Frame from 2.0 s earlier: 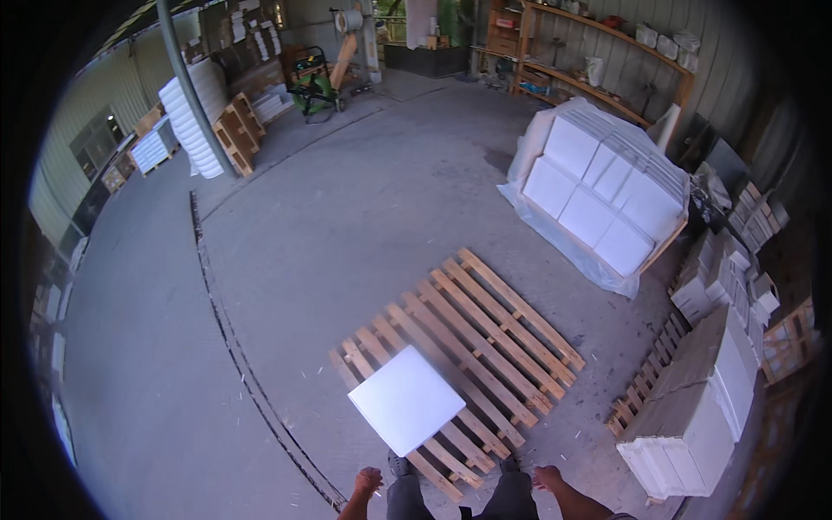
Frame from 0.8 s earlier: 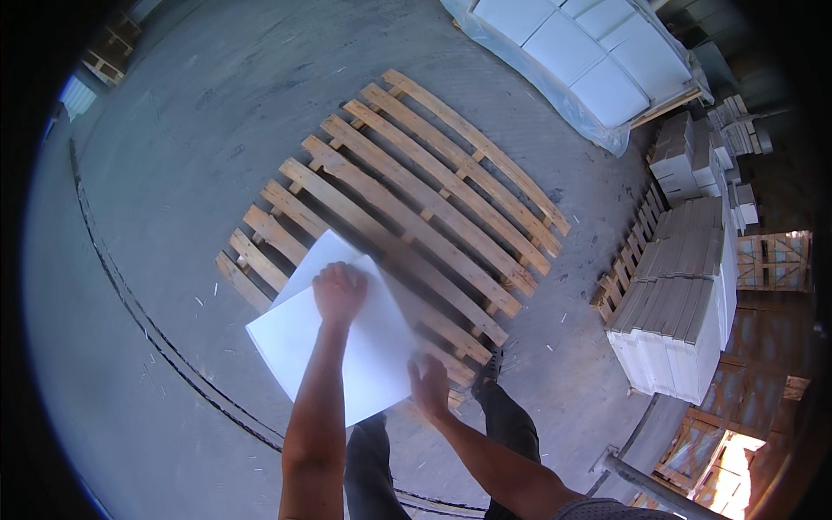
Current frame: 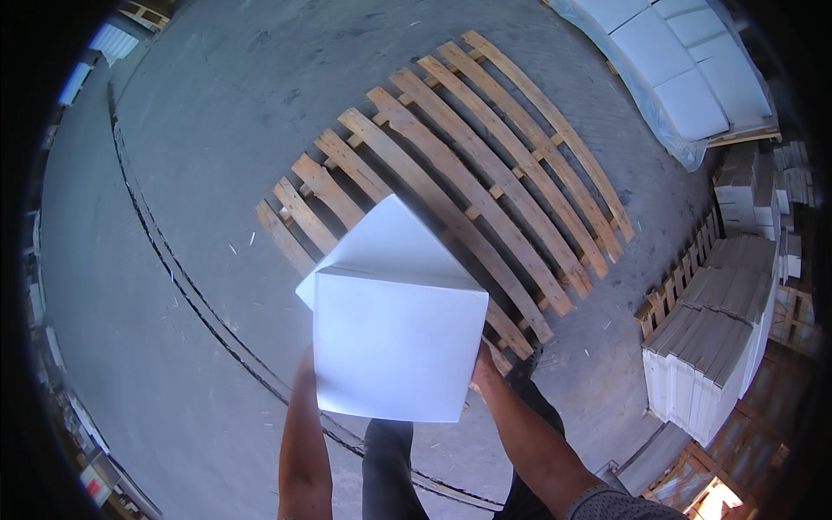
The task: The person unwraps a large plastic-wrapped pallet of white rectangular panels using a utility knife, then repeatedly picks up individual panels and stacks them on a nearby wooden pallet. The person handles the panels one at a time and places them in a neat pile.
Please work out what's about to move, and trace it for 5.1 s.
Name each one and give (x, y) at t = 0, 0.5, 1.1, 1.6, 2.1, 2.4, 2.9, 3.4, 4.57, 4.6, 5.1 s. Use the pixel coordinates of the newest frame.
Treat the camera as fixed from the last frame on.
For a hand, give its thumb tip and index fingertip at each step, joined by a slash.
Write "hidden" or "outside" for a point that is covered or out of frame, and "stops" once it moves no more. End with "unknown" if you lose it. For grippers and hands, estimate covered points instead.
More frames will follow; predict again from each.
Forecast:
white square box: (397, 344) (402, 365) (410, 367) (478, 427) (546, 473) (624, 471) (711, 447) (770, 341) (765, 124) (763, 118) (713, 32)
left hand: (323, 336)/(335, 336) (341, 380)/(348, 369) (337, 373)/(347, 364) (404, 417)/(416, 406) (538, 439)/(529, 421) (638, 432)/(626, 415) (727, 399)/(720, 384) (768, 300)/(760, 290) (745, 100)/(735, 97) (740, 91)/(731, 90) outside
right hand: (468, 328)/(453, 329) (465, 325)/(455, 330) (470, 326)/(459, 325) (544, 418)/(538, 411) (617, 492)/(603, 480) (664, 501)/(660, 488) (729, 469)/(729, 456) (788, 367)/(784, 355) (791, 134)/(782, 128) (788, 126)/(779, 119) unknown

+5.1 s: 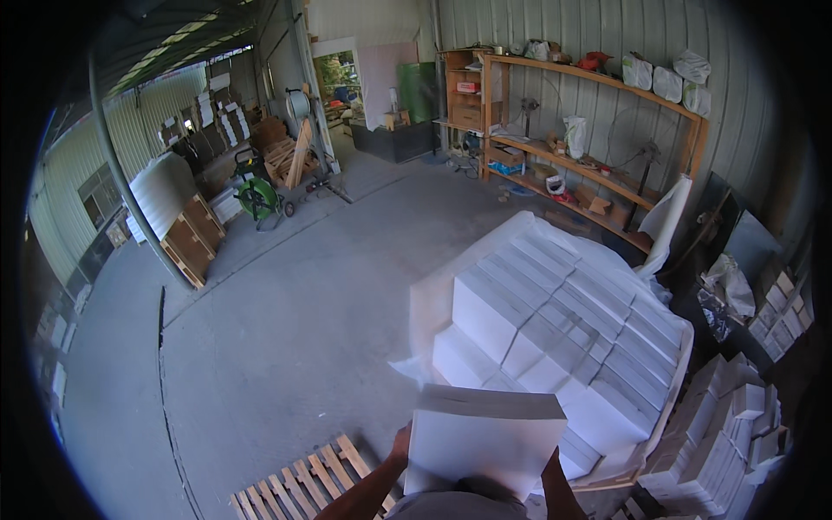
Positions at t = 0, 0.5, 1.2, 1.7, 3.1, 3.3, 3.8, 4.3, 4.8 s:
white square box: (484, 442) (463, 378) (434, 361) (443, 359) (445, 355) (455, 336) (479, 316) (483, 322) (483, 322)
left hand: (423, 433)/(422, 427) (416, 374)/(417, 374) (410, 350)/(412, 360) (414, 352)/(415, 362) (392, 337)/(397, 345) (407, 311)/(416, 318) (472, 310)/(478, 305) (489, 314)/(492, 298) (484, 309)/(487, 295)
right hand: (528, 423)/(517, 420) (503, 360)/(496, 360) (460, 387)/(458, 391) (464, 376)/(461, 381) (461, 381)/(462, 385) (484, 379)/(477, 383) (479, 376)/(468, 379) (459, 445)/(454, 453) (472, 442)/(462, 441)

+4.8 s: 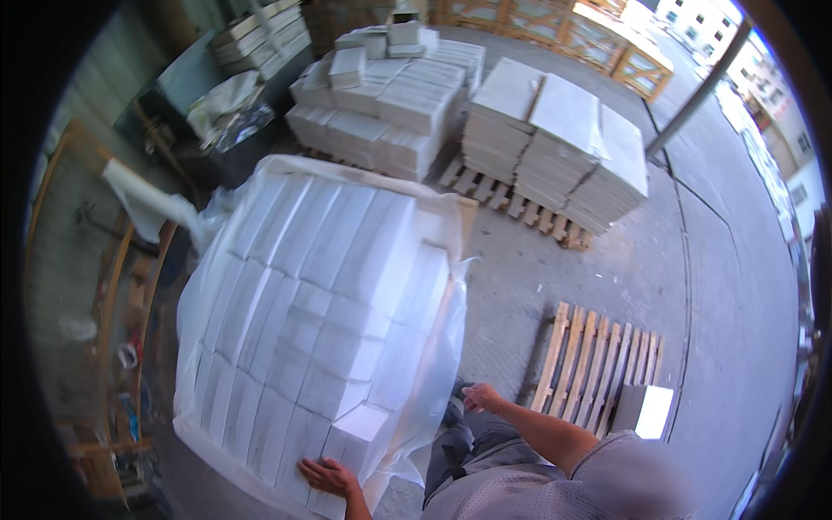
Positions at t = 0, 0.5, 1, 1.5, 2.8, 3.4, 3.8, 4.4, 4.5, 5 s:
left hand: (322, 459)/(303, 461) (331, 434)/(310, 430) (450, 354)/(431, 339) (512, 281)/(500, 282) (616, 209)/(610, 213) (659, 216)/(652, 216) (700, 236)/(695, 234) (722, 308)/(718, 308) (723, 314)/(718, 313) (701, 375)/(700, 373)
right hand: (466, 392)/(467, 400) (554, 420)/(549, 429) (571, 411)/(562, 418) (624, 337)/(615, 342) (648, 318)/(640, 319) (662, 333)/(655, 332) (657, 298)/(651, 294) (663, 304)/(659, 300) (666, 318)/(663, 315) (656, 314)/(658, 311)

